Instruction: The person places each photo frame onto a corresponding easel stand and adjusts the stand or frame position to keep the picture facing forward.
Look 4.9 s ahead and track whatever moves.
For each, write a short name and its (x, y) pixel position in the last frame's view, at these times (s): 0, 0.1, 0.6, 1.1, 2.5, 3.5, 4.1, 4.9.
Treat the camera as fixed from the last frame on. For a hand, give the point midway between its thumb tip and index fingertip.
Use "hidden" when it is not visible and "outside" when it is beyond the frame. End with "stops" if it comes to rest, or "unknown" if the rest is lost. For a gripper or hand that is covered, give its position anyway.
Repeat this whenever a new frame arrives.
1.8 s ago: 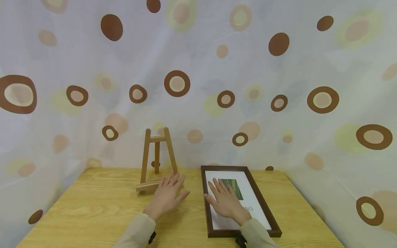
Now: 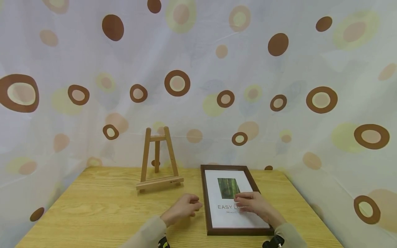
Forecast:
brown wooden photo frame: (235, 196) (235, 196) (235, 196) (235, 196) (232, 194) (230, 193) (226, 183) (219, 173)
left hand: (205, 198) (206, 198) (209, 199) (207, 200) (205, 202) (206, 204) (200, 198) (191, 191)
right hand: (239, 195) (243, 194) (256, 193) (267, 196) (266, 203) (265, 204) (261, 197) (253, 194)

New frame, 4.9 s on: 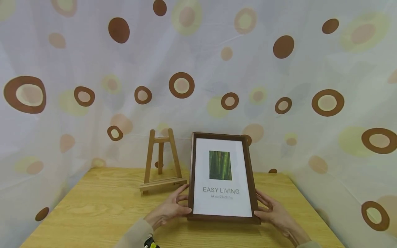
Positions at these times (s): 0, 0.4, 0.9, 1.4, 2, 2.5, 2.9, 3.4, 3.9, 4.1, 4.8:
brown wooden photo frame: (222, 175) (218, 170) (210, 166) (205, 160) (196, 157) (190, 155) (183, 153) (174, 150) (166, 145) (163, 145) (159, 144)
left hand: (195, 194) (191, 193) (185, 188) (179, 183) (171, 181) (165, 180) (160, 181) (152, 178) (145, 172) (143, 172) (142, 171)
right hand: (257, 197) (252, 193) (245, 188) (239, 184) (230, 180) (223, 180) (217, 177) (209, 174) (201, 168) (198, 167) (195, 166)

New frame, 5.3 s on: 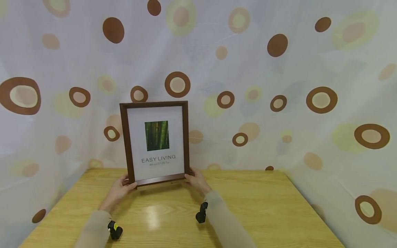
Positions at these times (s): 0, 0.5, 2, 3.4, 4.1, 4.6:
brown wooden photo frame: (157, 144) (157, 144) (172, 145) (190, 145) (196, 144) (197, 143)
small wooden easel stand: (160, 184) (161, 184) (173, 188) (190, 188) (195, 186) (196, 185)
left hand: (143, 177) (143, 177) (155, 176) (171, 174) (177, 171) (177, 171)
right hand: (192, 169) (192, 169) (203, 174) (218, 176) (222, 173) (223, 172)

